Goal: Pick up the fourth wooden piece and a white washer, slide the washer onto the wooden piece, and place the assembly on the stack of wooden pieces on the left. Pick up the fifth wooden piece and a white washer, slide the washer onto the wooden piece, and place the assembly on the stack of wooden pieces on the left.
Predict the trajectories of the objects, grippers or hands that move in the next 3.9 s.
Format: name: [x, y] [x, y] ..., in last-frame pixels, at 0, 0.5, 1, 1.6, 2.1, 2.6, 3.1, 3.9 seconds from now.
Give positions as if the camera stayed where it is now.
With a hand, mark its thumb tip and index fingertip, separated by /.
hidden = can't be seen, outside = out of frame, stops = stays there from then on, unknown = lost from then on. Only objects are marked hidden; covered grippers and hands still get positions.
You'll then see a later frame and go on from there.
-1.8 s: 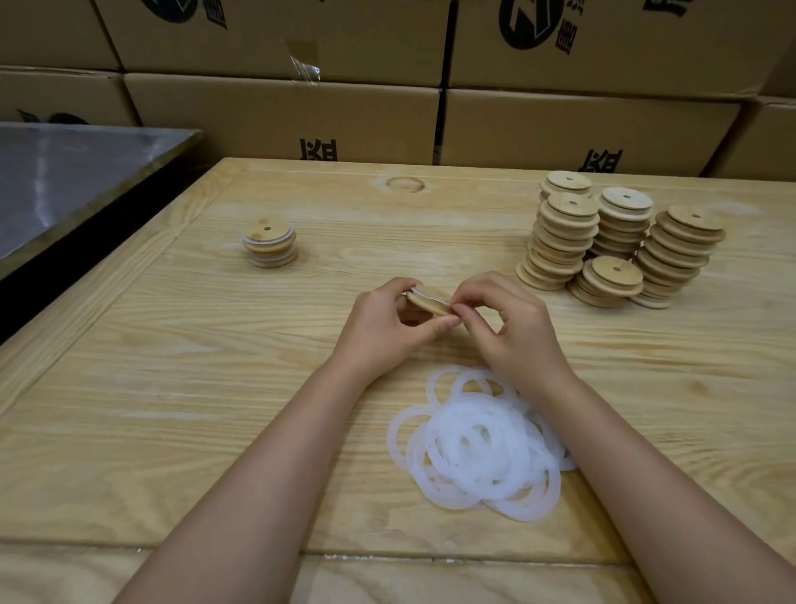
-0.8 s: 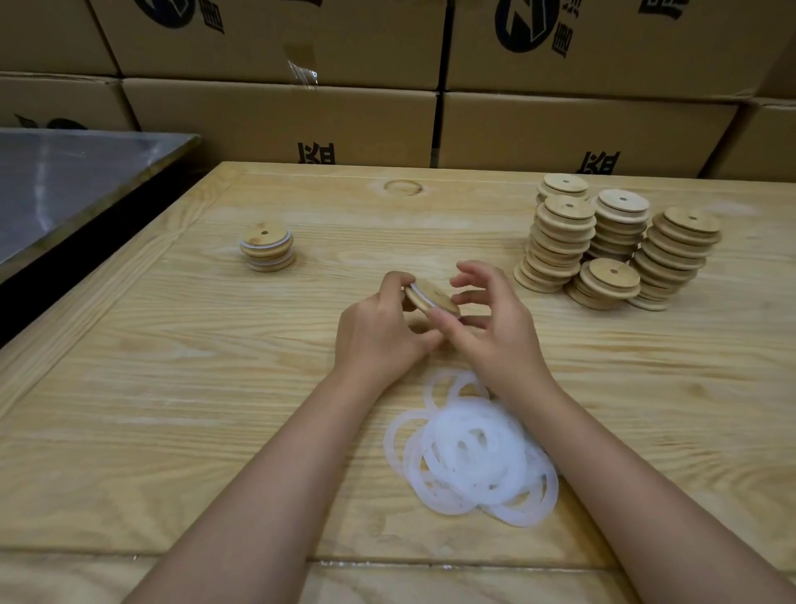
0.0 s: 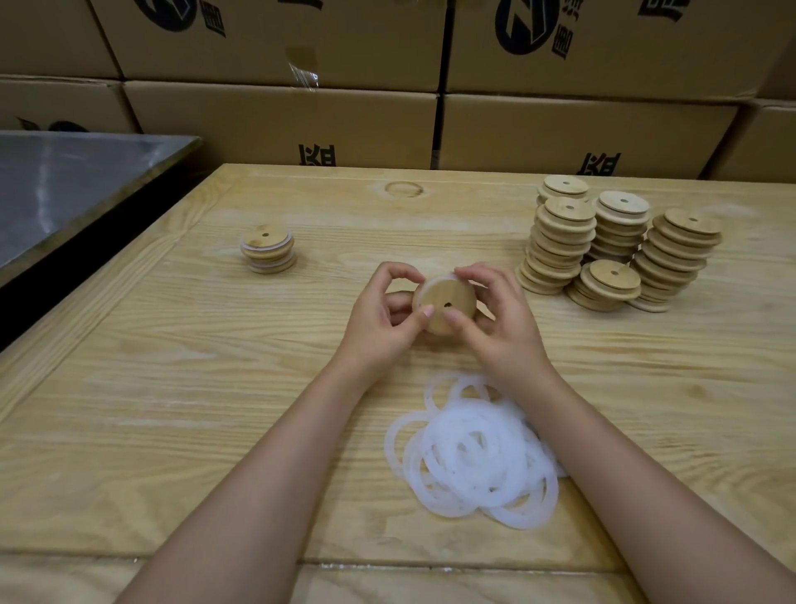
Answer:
wooden disc with white washer fitted: [445, 305] [451, 316] [439, 316] [361, 265] [262, 226] stops
left hand: [430, 310]/[422, 284] [432, 314]/[427, 301] [410, 294]/[415, 303] [347, 270]/[335, 256] [237, 212]/[232, 215] [271, 220]/[230, 220] [297, 231]/[261, 213] [384, 301]/[396, 303]
right hand: [438, 311]/[451, 273] [471, 291]/[472, 293] [450, 306]/[458, 289] [458, 300]/[458, 295] [449, 306]/[442, 313] [455, 300]/[445, 313] [455, 302]/[446, 313] [576, 292]/[612, 266]

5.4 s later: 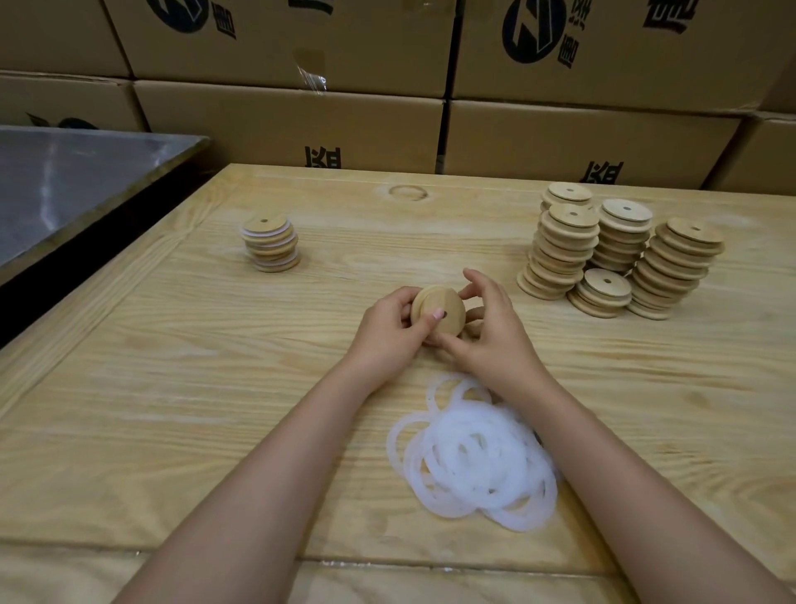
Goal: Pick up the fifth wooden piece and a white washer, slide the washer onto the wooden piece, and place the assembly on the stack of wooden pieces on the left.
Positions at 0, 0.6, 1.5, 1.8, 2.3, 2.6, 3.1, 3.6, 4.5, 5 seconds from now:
translucent white ring washer: hidden [485, 399] [471, 325] [482, 318] [462, 321] [454, 317] [446, 311] [435, 301] [429, 303] [425, 298]
left hand: [442, 310]/[436, 296] [440, 313]/[441, 298] [441, 307]/[448, 289] [439, 309]/[452, 293] [440, 294]/[461, 300] [445, 305]/[457, 299] [430, 295]/[446, 295] [416, 288]/[433, 288] [429, 291]/[428, 289] [417, 279]/[418, 280]
right hand: [428, 329]/[457, 269] [471, 391]/[466, 379] [481, 305]/[482, 300] [481, 287]/[483, 288] [460, 290]/[467, 291] [460, 293]/[463, 287] [472, 293]/[472, 296] [458, 307]/[459, 314] [454, 312]/[456, 317] [454, 306]/[452, 321]

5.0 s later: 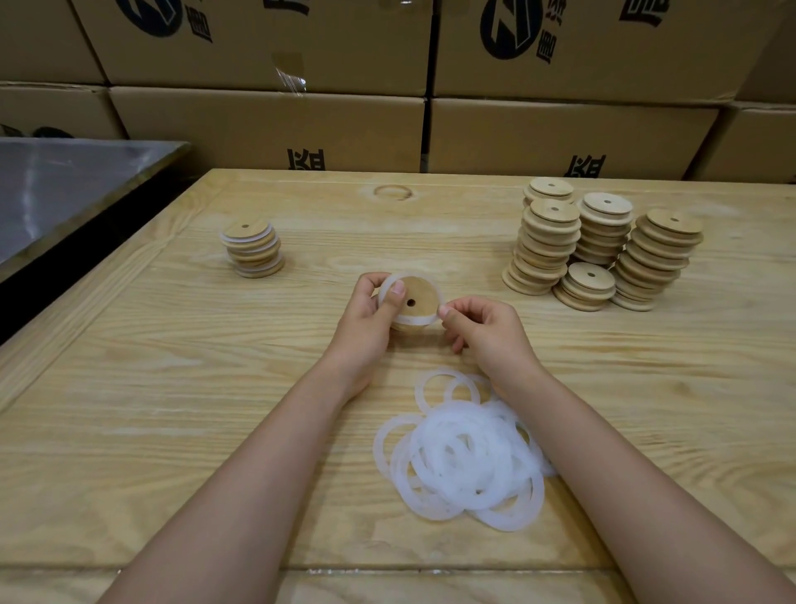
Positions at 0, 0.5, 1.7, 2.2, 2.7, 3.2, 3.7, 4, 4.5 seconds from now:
translucent white ring washer: [410, 299] [406, 294] [403, 296] [415, 301] [408, 299] [404, 301] [401, 301] [399, 298] [400, 314]
left hand: [400, 280]/[402, 281] [396, 280]/[392, 278] [396, 292]/[389, 287] [412, 302]/[399, 291] [404, 300]/[406, 285] [399, 286]/[400, 287] [394, 286]/[398, 290] [391, 282]/[404, 285] [392, 301]/[413, 305]
right hand: [439, 306]/[437, 320] [433, 305]/[430, 317] [434, 303]/[432, 317] [438, 309]/[434, 323] [433, 310]/[427, 322] [425, 315]/[426, 326] [424, 311]/[424, 330] [419, 313]/[413, 332] [424, 315]/[423, 308]

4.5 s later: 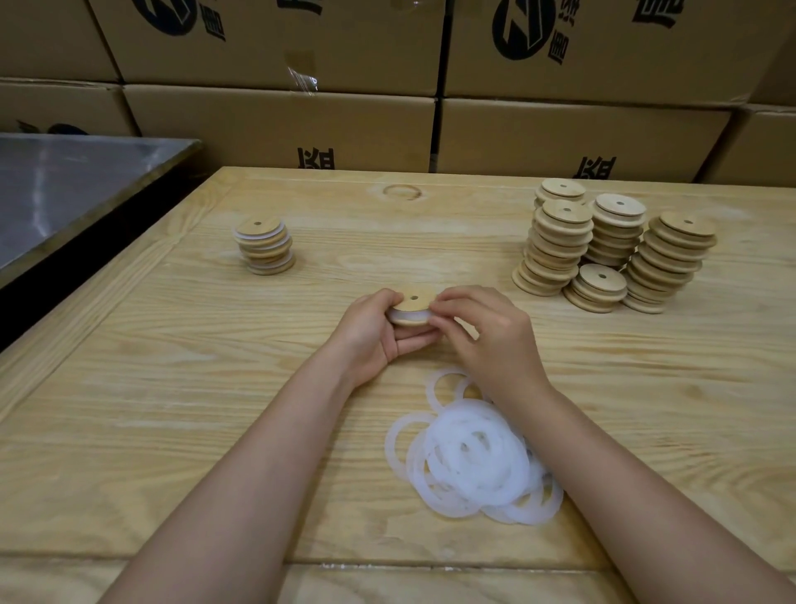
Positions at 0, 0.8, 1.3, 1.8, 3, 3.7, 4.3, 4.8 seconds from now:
round wooden disc with hole: [413, 308] [426, 307] [424, 293] [421, 303] [423, 307] [439, 293] [436, 308] [433, 312]
translucent white ring washer: [412, 313] [426, 305] [429, 292] [427, 301] [427, 312] [437, 287] [435, 301] [431, 310]
left hand: [403, 300]/[425, 303] [412, 288]/[437, 308] [448, 313]/[415, 269] [450, 333]/[426, 274] [421, 298]/[430, 292] [445, 295]/[439, 290] [434, 312]/[429, 311] [446, 321]/[437, 315]
right hand: [436, 313]/[435, 306] [454, 308]/[450, 304] [444, 297]/[437, 295] [440, 310]/[437, 313] [449, 302]/[451, 296] [466, 288]/[462, 289] [471, 297]/[464, 294] [453, 305]/[449, 306]

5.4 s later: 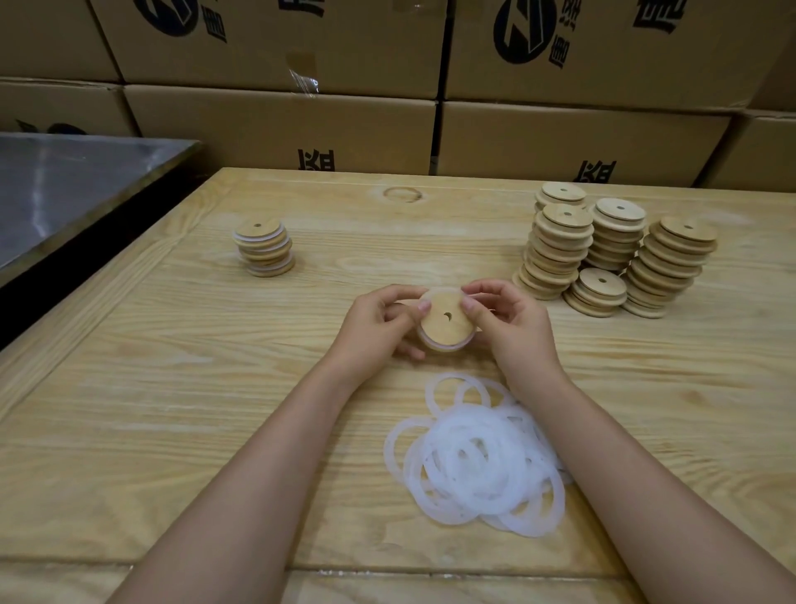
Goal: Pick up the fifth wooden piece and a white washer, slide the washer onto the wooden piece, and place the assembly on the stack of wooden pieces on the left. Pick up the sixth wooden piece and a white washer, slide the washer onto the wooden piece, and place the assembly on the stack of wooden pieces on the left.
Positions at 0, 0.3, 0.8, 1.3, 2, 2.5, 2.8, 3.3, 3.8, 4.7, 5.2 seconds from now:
round wooden disc with hole: [445, 319] [435, 310] [434, 303] [313, 276] [312, 265] stops
translucent white ring washer: [445, 320] [435, 312] [434, 303] [313, 277] [312, 267] stops
round wooden disc with hole: [602, 284] [602, 284] [602, 284] [602, 284] [602, 284] [600, 288] [599, 290] [599, 304] [506, 299] [431, 312] [442, 319]
translucent white ring washer: [456, 396] [456, 396] [456, 396] [456, 396] [456, 396] [456, 396] [456, 396] [456, 396] [456, 396] [458, 399] [452, 325]
left hand: [425, 301]/[433, 295] [410, 291]/[424, 284] [418, 303]/[404, 277] [306, 272]/[288, 271] [311, 286]/[286, 271] [394, 318]/[397, 313] [392, 313]/[397, 313] [392, 311]/[397, 314] [432, 310]/[433, 302] [420, 299]/[426, 305] [433, 317]/[442, 296]
right hand: [461, 301]/[462, 292] [453, 309]/[451, 287] [452, 305]/[454, 282] [453, 304]/[443, 300] [452, 308]/[442, 303] [573, 285]/[572, 275] [581, 307]/[608, 302] [573, 311]/[612, 292] [463, 315]/[495, 267] [448, 388]/[445, 374] [464, 304]/[467, 298]

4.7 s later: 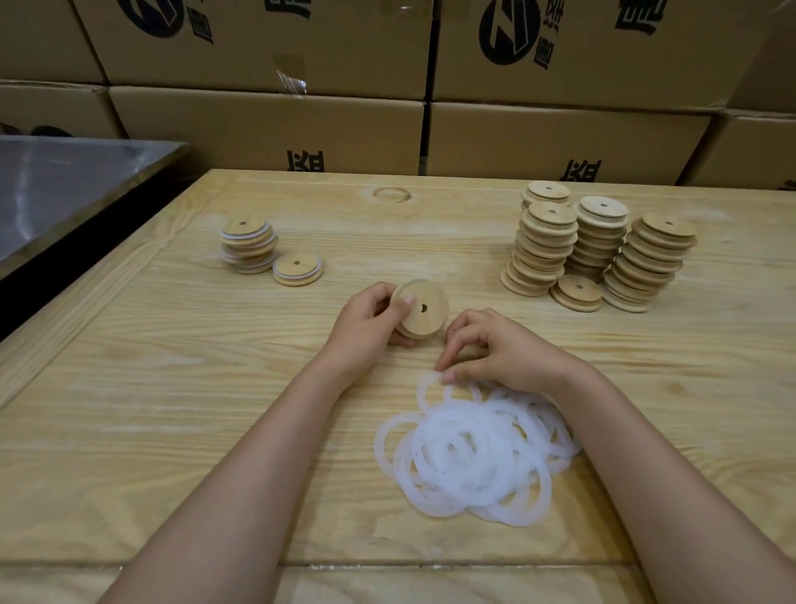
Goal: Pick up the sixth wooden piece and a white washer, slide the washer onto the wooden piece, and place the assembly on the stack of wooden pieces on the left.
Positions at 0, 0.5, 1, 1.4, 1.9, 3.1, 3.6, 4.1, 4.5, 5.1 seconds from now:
translucent white ring washer: [448, 395] [441, 322] [438, 319] [432, 316] [431, 316] [417, 301] [412, 302] [412, 297] stops
left hand: [409, 297]/[415, 302] [421, 314]/[431, 293] [419, 302]/[432, 300] [421, 301]/[429, 298] [418, 301]/[424, 296] [399, 288]/[403, 282] [414, 288]/[411, 287] [405, 281]/[408, 282] [402, 279]/[403, 280] [400, 282]/[403, 275]
right hand: [437, 384]/[435, 370] [452, 301]/[454, 294] [448, 296]/[448, 296] [450, 301]/[451, 292] [459, 300]/[455, 296] [447, 308]/[447, 312] [439, 310]/[438, 316] [440, 306]/[442, 315] [437, 302]/[436, 317] [441, 304]/[436, 319]

